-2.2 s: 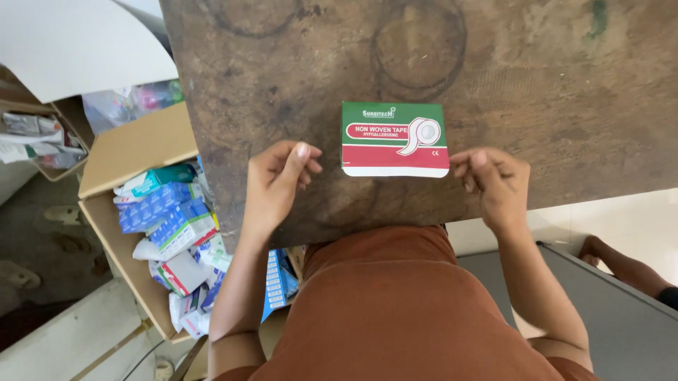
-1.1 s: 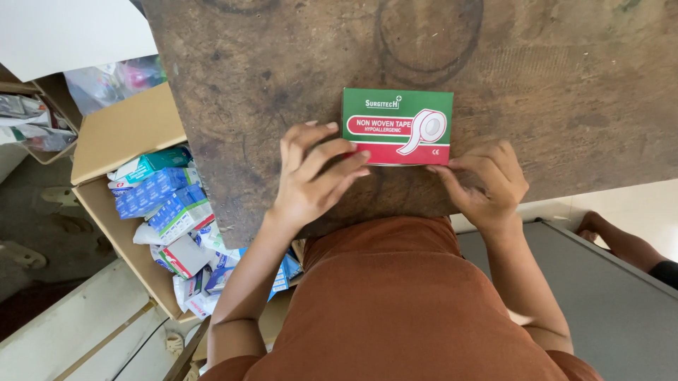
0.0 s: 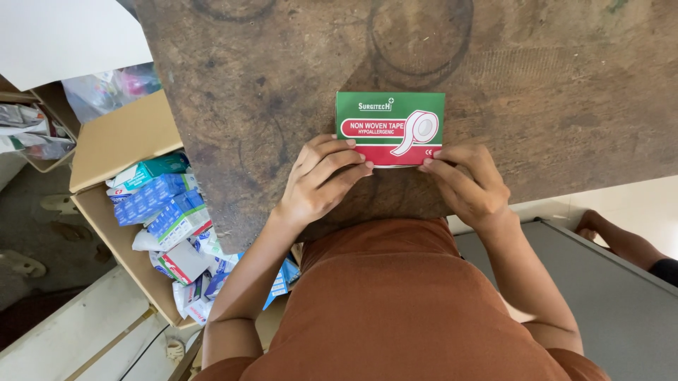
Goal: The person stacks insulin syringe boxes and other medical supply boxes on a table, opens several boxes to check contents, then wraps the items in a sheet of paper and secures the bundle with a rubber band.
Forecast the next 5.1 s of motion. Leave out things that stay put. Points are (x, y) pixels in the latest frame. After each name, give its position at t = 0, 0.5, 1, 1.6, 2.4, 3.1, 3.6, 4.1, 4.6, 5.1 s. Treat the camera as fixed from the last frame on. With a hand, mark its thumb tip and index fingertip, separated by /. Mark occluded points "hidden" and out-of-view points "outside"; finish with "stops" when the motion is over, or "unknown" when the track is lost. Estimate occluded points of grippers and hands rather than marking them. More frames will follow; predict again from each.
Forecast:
green and red non-woven tape box: (390, 129) (391, 132) (397, 106) outside hidden hidden hidden hidden hidden hidden
white and blue ice bag box: hidden hidden hidden hidden hidden hidden (221, 308) (221, 308) (221, 308) (191, 264)
left hand: (367, 177)/(368, 167) (357, 177)/(360, 167) (371, 149)/(353, 156) (446, 13)/outside unknown
right hand: (425, 167)/(431, 164) (427, 178)/(430, 165) (420, 143)/(434, 147) outside unknown

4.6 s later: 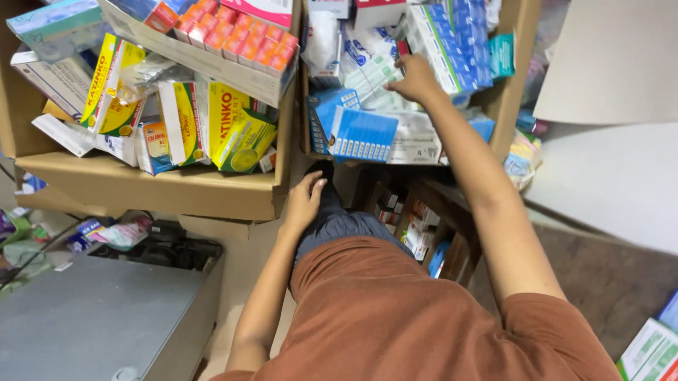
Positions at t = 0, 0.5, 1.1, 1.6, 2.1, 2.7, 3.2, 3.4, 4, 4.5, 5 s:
white and blue ice bag box: (323, 48) (333, 70) (351, 65) (427, 65) (502, 107) outside outside outside outside outside outside
small blue carton: (362, 135) (362, 135) (340, 145) (323, 151) (290, 81) (317, 80) stops
left hand: (322, 181)/(320, 172) (319, 173)/(318, 165) (309, 152)/(309, 144) (346, 175)/(346, 144) (319, 115)/(324, 79) (563, 228)/(602, 174) (569, 366)/(643, 329) outside/(675, 380) outside outside outside
right hand: (386, 87)/(397, 67) (341, 97)/(359, 92) (352, 79)/(350, 87) (425, 113)/(403, 104) (492, 152)/(456, 133) (615, 327)/(664, 331) outside outside (580, 361)/(640, 352) (578, 360)/(637, 351) (573, 354)/(619, 341)

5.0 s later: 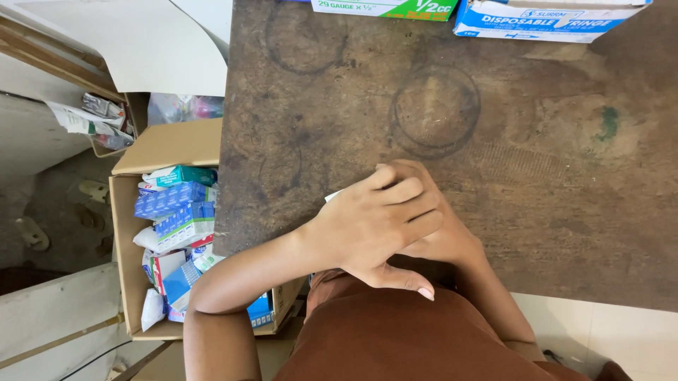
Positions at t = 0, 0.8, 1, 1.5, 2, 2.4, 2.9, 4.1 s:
white and blue ice bag box: (371, 206) (359, 219) (402, 212) (354, 167) (342, 184) (332, 189) (360, 190) (364, 203)
pink floral ice bag: hidden hidden hidden hidden hidden hidden (353, 193) (368, 170)
left hand: (437, 295)/(425, 222) (417, 295)/(410, 238) (387, 258)/(358, 223) (297, 179)/(283, 181) (280, 178)/(262, 182) (317, 223)/(297, 215) (356, 222)/(334, 182) (356, 238)/(358, 231)
right hand: (377, 237)/(379, 174) (375, 238)/(375, 182) (391, 240)/(414, 174) (366, 202)/(401, 137) (360, 172)/(360, 118) (357, 203)/(333, 157) (385, 128)/(388, 127) (411, 198)/(355, 131)

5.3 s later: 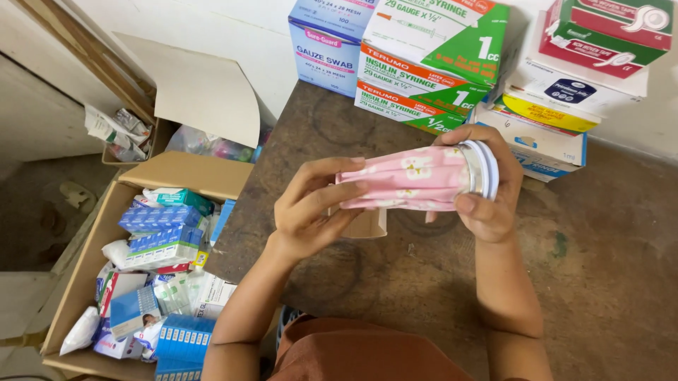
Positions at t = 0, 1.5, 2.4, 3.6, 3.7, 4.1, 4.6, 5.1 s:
white and blue ice bag box: (360, 217) (360, 217) (360, 217) (360, 217) (360, 217) (360, 217) (360, 217) (377, 192)
pink floral ice bag: (418, 178) (372, 215) (357, 226) (355, 218) (368, 202) (349, 237) (332, 231) (316, 220)
left hand: (368, 203)/(361, 184) (376, 200)/(370, 164) (321, 157)/(321, 187) (284, 169)/(314, 158) (238, 197)/(309, 107) (201, 136)/(237, 130) (302, 181)/(310, 164) (277, 226)/(322, 188)
right hand: (465, 202)/(452, 137) (366, 253)/(434, 219) (361, 263)/(399, 244) (361, 270)/(407, 205) (376, 269)/(420, 202) (366, 278)/(418, 225) (342, 267)/(386, 255) (404, 234)/(385, 212)

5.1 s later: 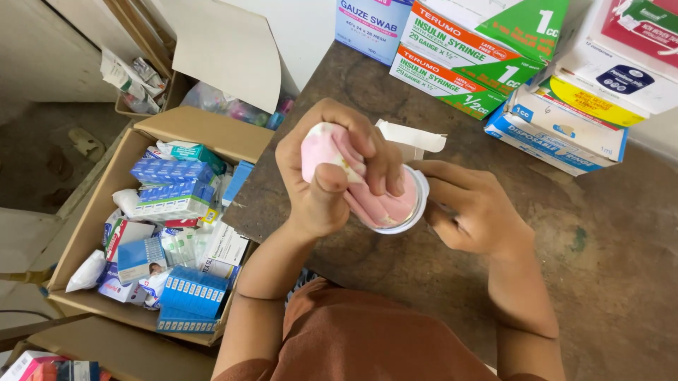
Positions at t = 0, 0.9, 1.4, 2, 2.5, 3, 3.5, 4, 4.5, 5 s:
white and blue ice bag box: (405, 161) (407, 165) (391, 170) (395, 170) (399, 163) (579, 197) outside outside outside (673, 112)
pink floral ice bag: (362, 178) (398, 175) hidden hidden hidden hidden hidden hidden hidden hidden
left hand: (324, 179)/(364, 145) (424, 188)/(425, 150) (374, 176)/(355, 139) (366, 197)/(375, 182) (381, 197)/(378, 176) (455, 194)/(470, 176) (447, 169)/(455, 156) (446, 175)/(450, 170) (445, 174)/(447, 168) (431, 148)/(418, 149)
right hand: (431, 207)/(415, 182) (442, 199)/(443, 193) (410, 179)/(434, 116) (401, 195)/(402, 182) (393, 201)/(410, 171) (551, 218)/(586, 195) outside (674, 115)/outside (654, 122)/(672, 105) (621, 149)/(636, 134)

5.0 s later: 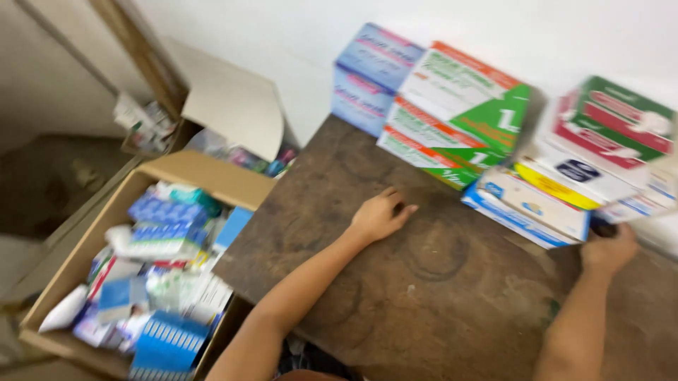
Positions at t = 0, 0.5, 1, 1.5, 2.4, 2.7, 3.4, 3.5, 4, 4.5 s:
bundle of white and green syringe packets: (172, 288) (172, 288) (172, 288) (172, 288) (179, 243) (164, 249) (149, 236) (150, 237) (213, 243) (377, 293)
left hand: (415, 210)/(403, 208) (344, 274)/(348, 237) (186, 328)/(183, 311) (114, 319)/(113, 317) (128, 315)/(126, 307) (128, 315)/(128, 307) (145, 284)/(135, 281) (136, 275)/(127, 263) (205, 276)/(181, 228) (347, 328)/(348, 254)
right hand: (595, 228)/(609, 216) (488, 249)/(521, 245) (205, 208)/(228, 168) (172, 232)/(179, 206) (173, 261)/(173, 232) (160, 262)/(156, 240) (146, 242)/(163, 223) (145, 243)/(158, 228) (213, 280)/(250, 232) (334, 327)/(365, 273)

